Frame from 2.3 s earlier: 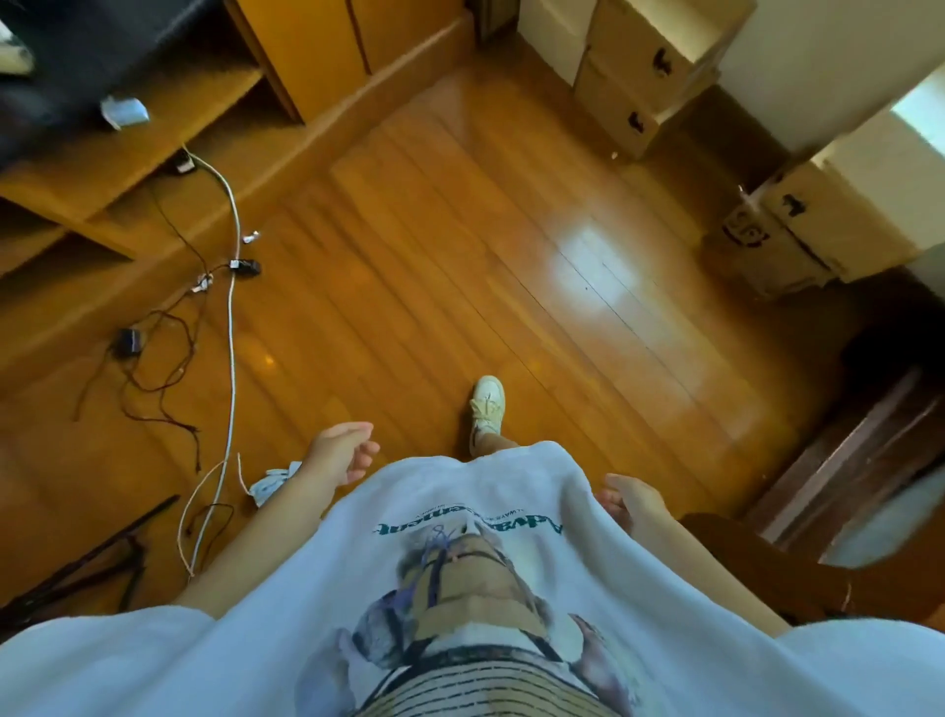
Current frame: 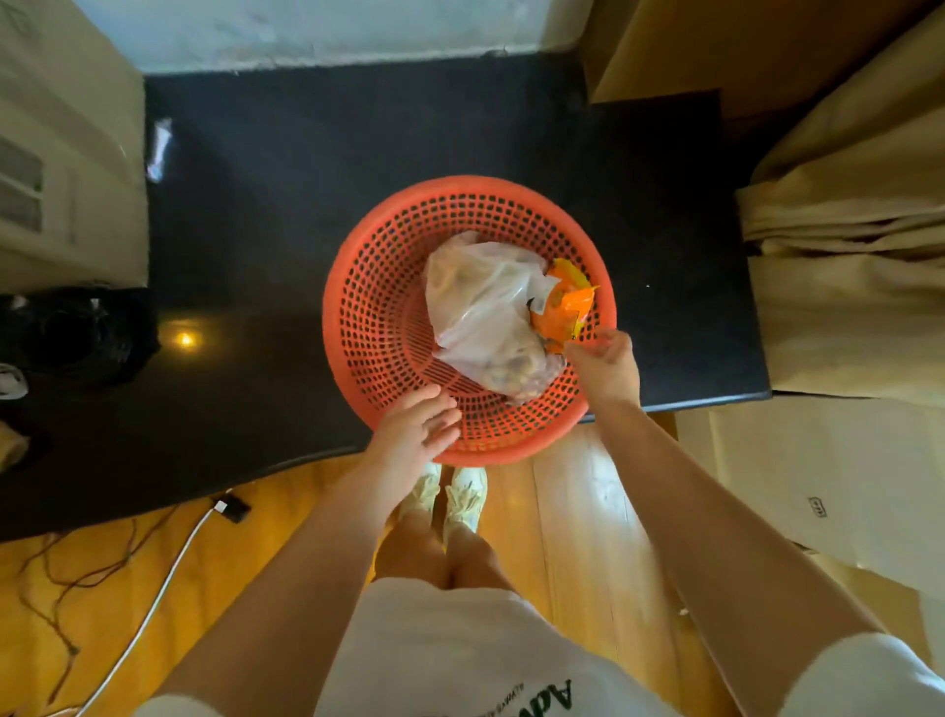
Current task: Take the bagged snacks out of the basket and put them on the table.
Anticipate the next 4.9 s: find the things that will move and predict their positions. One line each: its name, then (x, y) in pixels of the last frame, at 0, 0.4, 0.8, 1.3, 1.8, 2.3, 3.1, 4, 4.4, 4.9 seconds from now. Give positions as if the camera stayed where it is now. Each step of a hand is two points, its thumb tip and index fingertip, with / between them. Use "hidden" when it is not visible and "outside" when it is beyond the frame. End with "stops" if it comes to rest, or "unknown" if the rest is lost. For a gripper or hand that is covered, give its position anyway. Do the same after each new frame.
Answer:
orange snack packet: (564, 308) (567, 293) (561, 293) (624, 349) (682, 607) outside outside outside outside hidden
clear zip bag of nuts: (505, 347) (505, 347) (498, 339) (474, 348) (506, 424) (569, 701) outside outside outside hidden
right hand: (564, 341)/(582, 331) (541, 305)/(588, 305) (552, 315)/(576, 303) (613, 357)/(641, 341) (693, 612)/(688, 553) outside outside outside outside unknown

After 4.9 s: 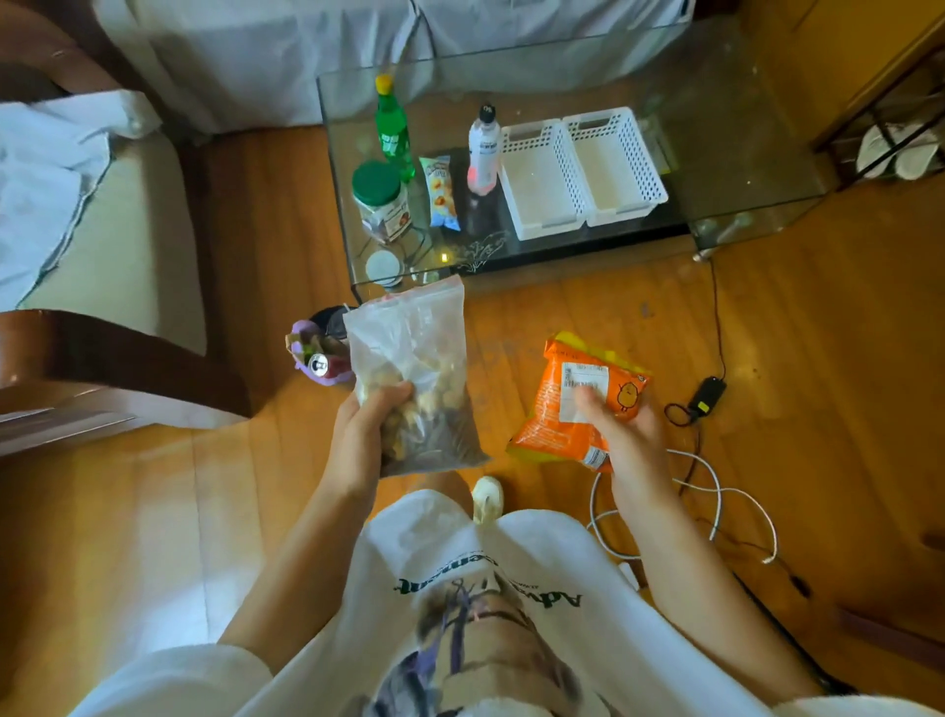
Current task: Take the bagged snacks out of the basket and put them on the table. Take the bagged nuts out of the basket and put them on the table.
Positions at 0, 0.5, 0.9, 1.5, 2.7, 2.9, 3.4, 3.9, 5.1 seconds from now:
orange snack packet: (582, 402) (574, 170) (568, 45) outside (503, 126) (501, 124) (501, 124) (501, 124) hidden
clear zip bag of nuts: (415, 378) (432, 142) (431, 34) outside (453, 125) (451, 126) (451, 126) (451, 126) hidden
left hand: (410, 389)/(426, 385) (428, 152)/(441, 154) (429, 39)/(439, 45) outside (453, 121)/(442, 138) (451, 121)/(431, 133) (436, 79)/(439, 81) (397, 271)/(396, 270) outside/(370, 709)
right hand: (578, 395)/(585, 374) (575, 159)/(583, 165) (565, 32)/(572, 41) outside (505, 121)/(519, 112) (507, 111)/(525, 101) (514, 51)/(518, 48) (460, 156)/(453, 157) (212, 535)/(219, 535)

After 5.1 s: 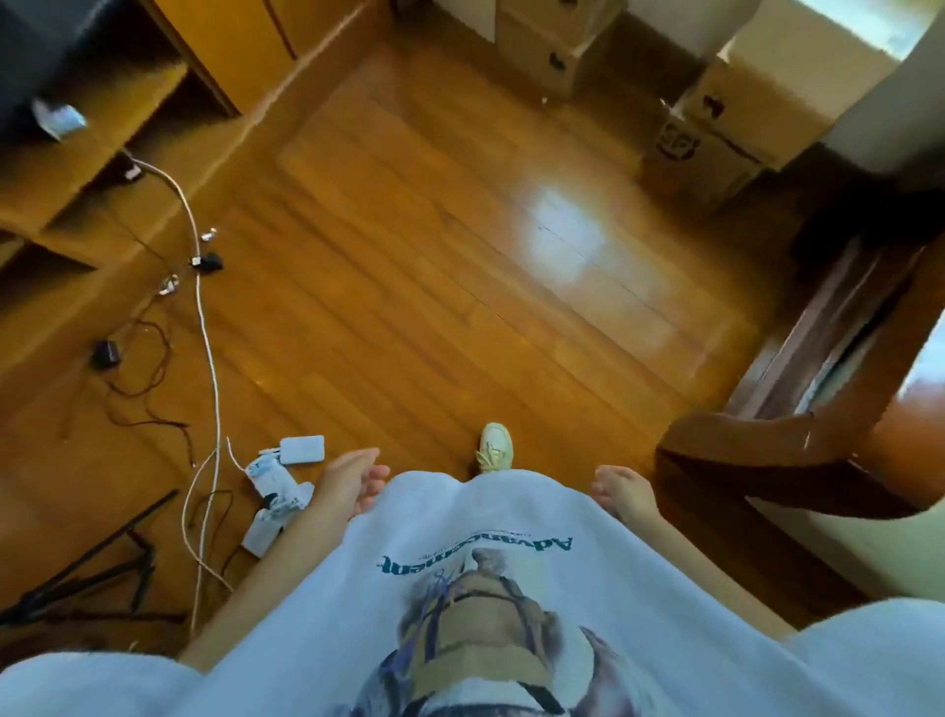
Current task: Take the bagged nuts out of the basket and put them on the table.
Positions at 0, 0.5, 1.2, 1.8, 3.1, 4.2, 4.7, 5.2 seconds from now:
left hand: (371, 455)/(380, 451) (296, 400)/(300, 397) (264, 108)/(275, 107) (169, 56)/(180, 69) outside outside outside outside
right hand: (596, 475)/(592, 472) (486, 248)/(482, 247) (468, 139)/(465, 137) outside outside outside outside outside

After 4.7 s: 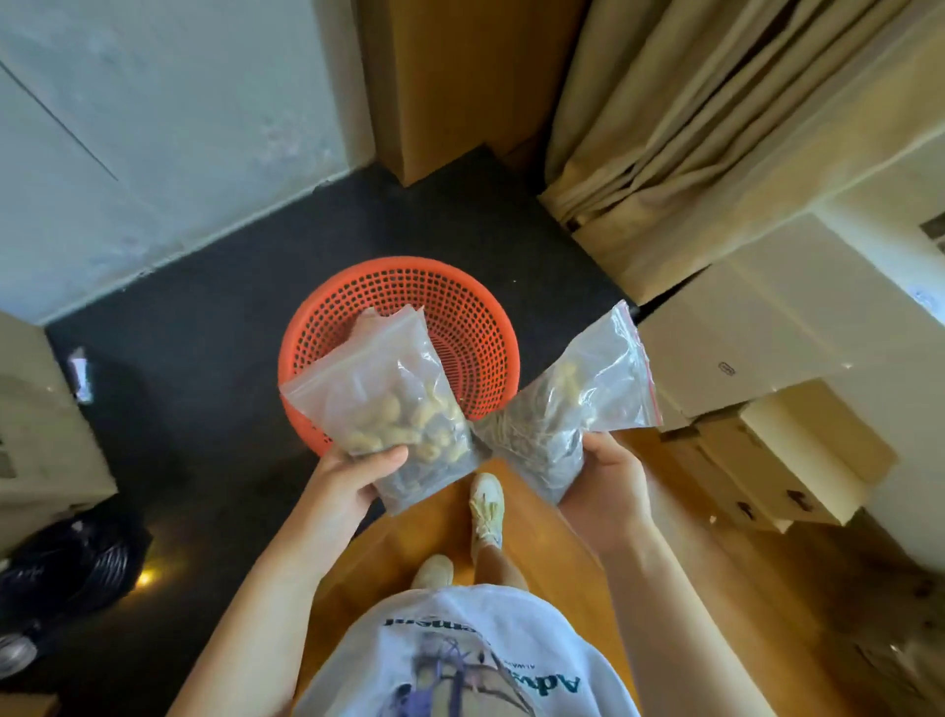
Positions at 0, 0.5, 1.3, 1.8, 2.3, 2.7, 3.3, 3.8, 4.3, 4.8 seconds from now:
clear zip bag of nuts: (391, 409) (694, 607) hidden hidden hidden hidden hidden hidden hidden hidden
clear zip bag of nuts with red seal: (573, 407) outside hidden hidden hidden hidden hidden hidden hidden hidden
left hand: (414, 459)/(418, 412) (710, 667)/(661, 548) unknown
right hand: (561, 440)/(546, 410) outside unknown

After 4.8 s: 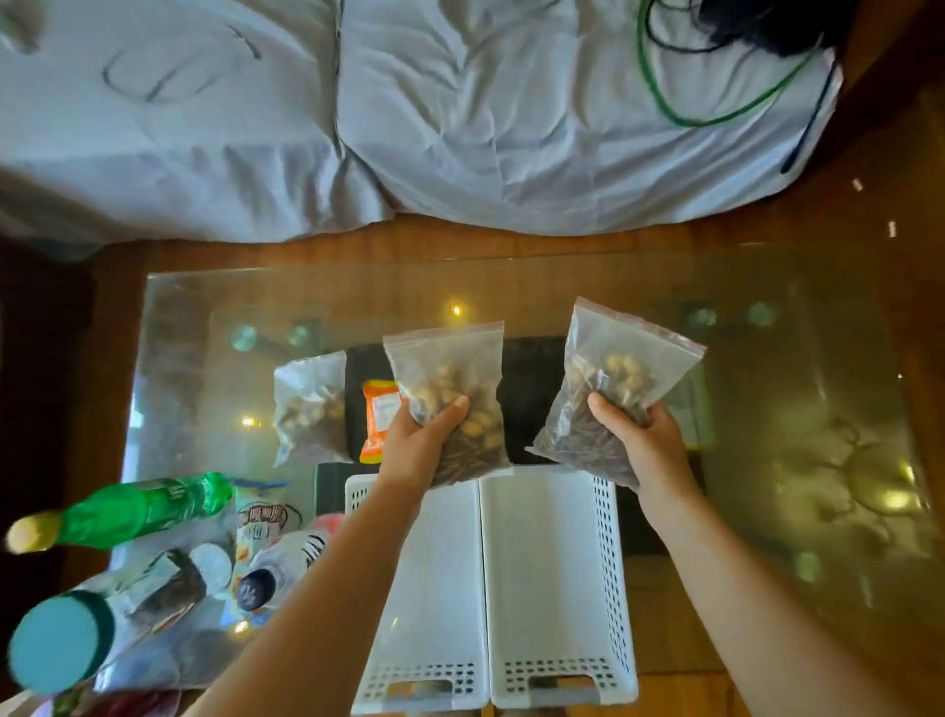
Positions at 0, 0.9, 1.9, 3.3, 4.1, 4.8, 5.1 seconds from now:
clear zip bag of nuts: (450, 402) (487, 406) (434, 480) hidden hidden hidden hidden
clear zip bag of nuts with red seal: (613, 393) (557, 401) (525, 481) hidden hidden hidden hidden
left hand: (460, 394)/(442, 388) (499, 413)/(472, 407) outside outside outside outside unknown
right hand: (587, 395)/(604, 384) (546, 412)/(555, 405) (473, 646)/(464, 630) outside outside outside unknown

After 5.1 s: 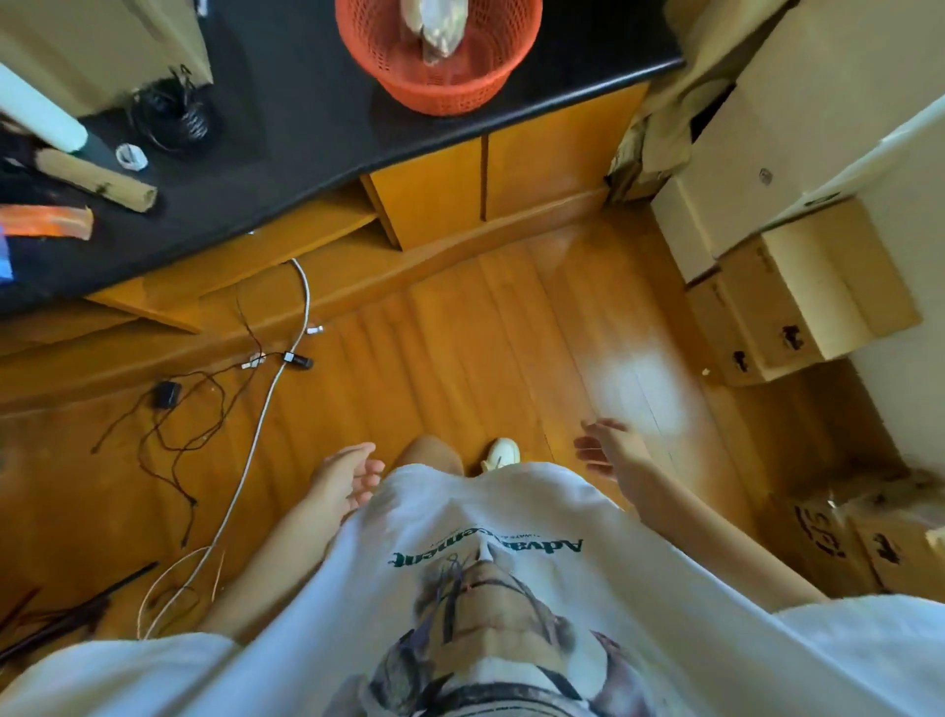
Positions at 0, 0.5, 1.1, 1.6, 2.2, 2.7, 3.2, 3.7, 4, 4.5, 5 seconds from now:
clear zip bag of peanuts and seeds: hidden (426, 1) (426, 1) (426, 1) outside outside outside outside (568, 213) outside outside
clear zip bag of peanuts and seeds: hidden (453, 10) (453, 10) (453, 10) (463, 17) outside outside (575, 92) (573, 466) outside outside
left hand: (371, 449)/(376, 446) (325, 306)/(333, 319) (397, 47)/(405, 47) (406, 49)/outside (418, 22)/outside outside outside outside (588, 195)/(596, 245) outside outside
right hand: (582, 426)/(582, 430) (523, 248)/(518, 245) (539, 101)/(532, 100) (469, 24)/(470, 6) (453, 37)/(450, 26) outside outside (556, 100)/(586, 137) (560, 451)/(565, 454) outside outside

